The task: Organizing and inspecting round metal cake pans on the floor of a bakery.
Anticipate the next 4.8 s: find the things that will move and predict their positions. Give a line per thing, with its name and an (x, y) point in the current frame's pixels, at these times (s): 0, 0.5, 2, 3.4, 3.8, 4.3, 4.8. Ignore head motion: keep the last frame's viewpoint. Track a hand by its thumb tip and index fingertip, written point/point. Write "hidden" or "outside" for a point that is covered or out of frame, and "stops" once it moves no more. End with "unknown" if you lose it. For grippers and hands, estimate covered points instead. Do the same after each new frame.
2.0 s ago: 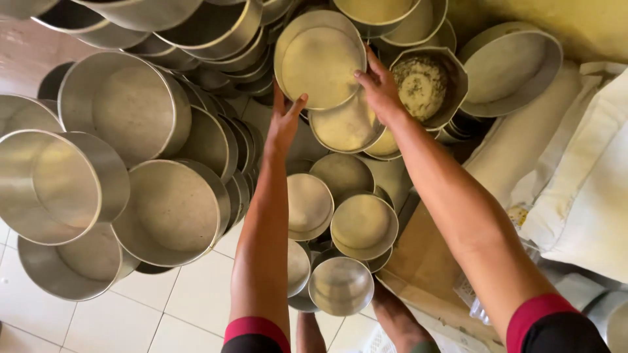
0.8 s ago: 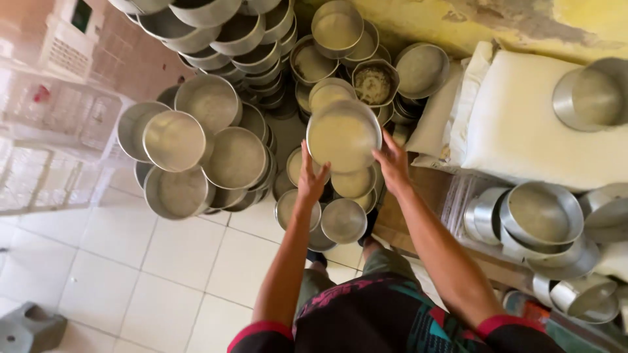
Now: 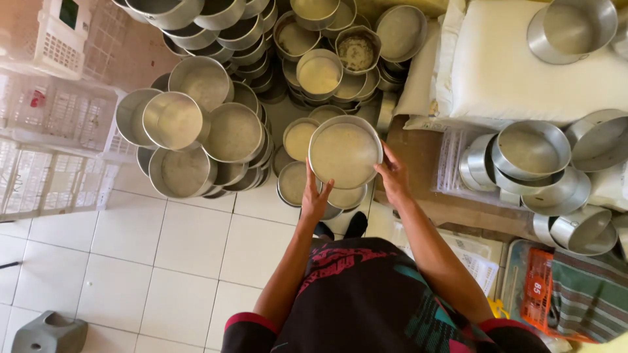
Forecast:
round aluminum cake pan: (345, 152) (349, 161) (296, 157) (289, 166) stops
left hand: (334, 183)/(308, 158) (337, 188)/(311, 164) (282, 165)/(276, 160) (270, 219)/(261, 212) (270, 249)/(258, 242) (279, 266)/(268, 260) (264, 254)/(253, 248)
right hand: (373, 169)/(380, 144) (377, 174)/(383, 150) (312, 166)/(316, 151) (350, 196)/(356, 181) (393, 241)/(398, 225) (407, 256)/(410, 242) (403, 253)/(406, 241)

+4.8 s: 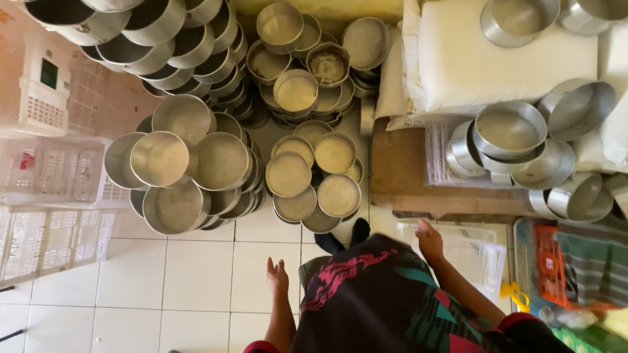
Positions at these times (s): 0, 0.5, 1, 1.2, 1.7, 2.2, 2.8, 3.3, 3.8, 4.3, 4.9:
round cake pan with pale bottom: (295, 90) (295, 90) (295, 90) (295, 90) (292, 87) (290, 86) (300, 106) (314, 120) (313, 125) stops
left hand: (281, 259)/(270, 256) (262, 235)/(251, 228) (269, 144)/(266, 141) (267, 116)/(265, 114) (275, 96)/(265, 94) (275, 94)/(268, 91) (285, 116)/(278, 115) (295, 122)/(294, 123) (296, 128)/(294, 130) (300, 132)/(294, 135) (299, 133)/(290, 132)
right hand: (417, 231)/(418, 220) (416, 211)/(421, 199) (377, 142)/(380, 132) (345, 112)/(348, 104) (317, 97)/(321, 89) (311, 92)/(312, 87) (324, 114)/(323, 108) (339, 131)/(338, 125) (338, 137)/(339, 132) stops

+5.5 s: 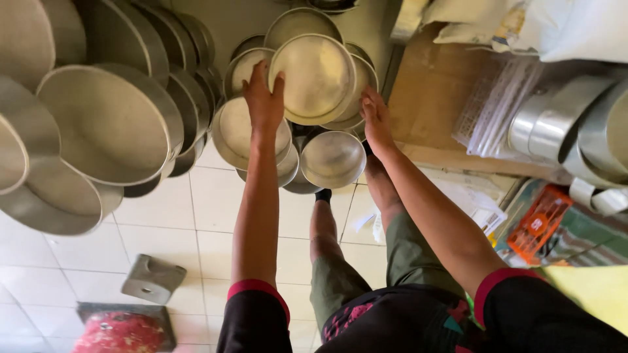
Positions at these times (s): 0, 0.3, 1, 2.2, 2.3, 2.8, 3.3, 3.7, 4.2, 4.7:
round cake pan with pale bottom: (312, 79) (331, 65) stops
dented cake pan with burnt residue: hidden hidden outside outside (476, 37) (426, 139) (387, 134) (381, 132) (379, 131) (371, 139)
left hand: (283, 77)/(268, 61) (296, 55)/(282, 38) outside (395, 37)/outside (404, 66)/(402, 30) (380, 150)/(377, 121) (356, 148)/(344, 126) (352, 146)/(339, 125) (346, 150)/(331, 127) (319, 204)/(307, 180)
right hand: (367, 101)/(365, 89) (403, 95)/(403, 83) outside (500, 30)/outside (502, 68)/(518, 37) (441, 155)/(453, 138) (405, 148)/(416, 131) (399, 143)/(413, 126) (397, 143)/(411, 128) (423, 191)/(437, 179)

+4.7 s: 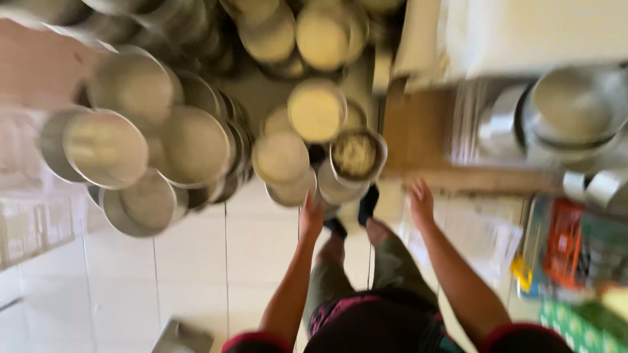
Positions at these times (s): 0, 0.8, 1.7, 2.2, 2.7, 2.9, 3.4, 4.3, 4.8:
round aluminum cake pan: (323, 37) (323, 37) (309, 18) (324, 8) (342, 60) (335, 129) (319, 184) (312, 173) (311, 173)
left hand: (321, 204)/(309, 187) (301, 132)/(295, 127) (295, 38)/(272, 37) (303, 22)/(291, 23) (311, 78)/(305, 67) (308, 141)/(302, 129) (303, 195)/(296, 186) (300, 187)/(289, 179) (294, 225)/(284, 220)
right hand: (409, 188)/(420, 178) (421, 105)/(431, 94) (333, 20)/(334, 5) (350, 13)/outside (374, 64)/(384, 43) (364, 123)/(377, 109) (343, 181)/(353, 166) (334, 175)/(341, 161) (381, 191)/(391, 179)

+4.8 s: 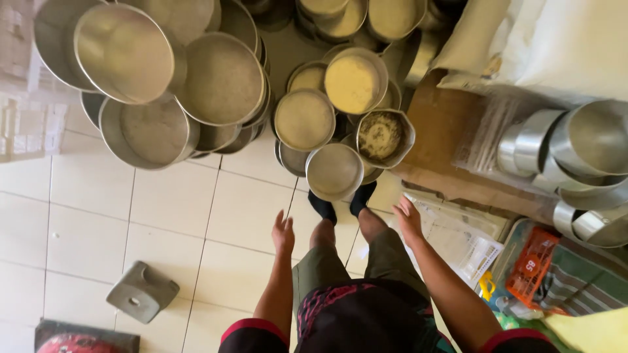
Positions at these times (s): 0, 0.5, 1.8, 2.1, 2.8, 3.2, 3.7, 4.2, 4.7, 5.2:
round aluminum cake pan: (395, 15) (395, 15) (385, 20) (388, 16) (416, 29) (445, 64) (418, 156) (392, 207) (389, 203) (353, 119)
left hand: (292, 218)/(281, 210) (267, 226)/(261, 219) (372, 29)/(354, 38) (374, 25)/(356, 27) (392, 44)/(378, 40) (420, 81)/(405, 70) (391, 174)/(375, 150) (354, 223)/(344, 209) (352, 218)/(342, 206) (322, 136)/(312, 128)
right hand: (392, 205)/(402, 195) (447, 232)/(454, 225) (409, 36)/(416, 30) (407, 34)/(413, 21) (434, 59)/(448, 42) (460, 106)/(476, 87) (438, 182)/(458, 163) (421, 228)/(435, 202) (419, 219)/(431, 194) (380, 139)/(393, 121)

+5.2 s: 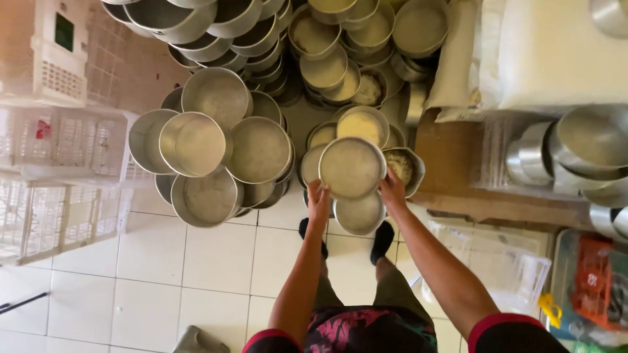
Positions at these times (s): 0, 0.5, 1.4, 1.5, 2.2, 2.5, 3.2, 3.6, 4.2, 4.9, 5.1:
round aluminum cake pan: (352, 168) (339, 137) (328, 147) stops
left hand: (329, 185)/(321, 180) (324, 152)/(316, 148) (311, 206)/(310, 203) (302, 226)/(302, 224) (317, 312)/(320, 315) (316, 314)/(320, 318) (314, 275)/(320, 277) (359, 187)/(367, 190) (387, 85)/(384, 88) (392, 64)/(383, 64) (393, 66)/(385, 67)
right hand: (378, 180)/(387, 164) (364, 154)/(373, 140) (366, 195)/(379, 181) (378, 220)/(389, 205) (478, 300)/(477, 293) (458, 304)/(460, 294) (463, 293)/(466, 280) (476, 212)/(480, 200) (447, 55)/(453, 41) (441, 49)/(444, 30) (440, 52)/(446, 34)

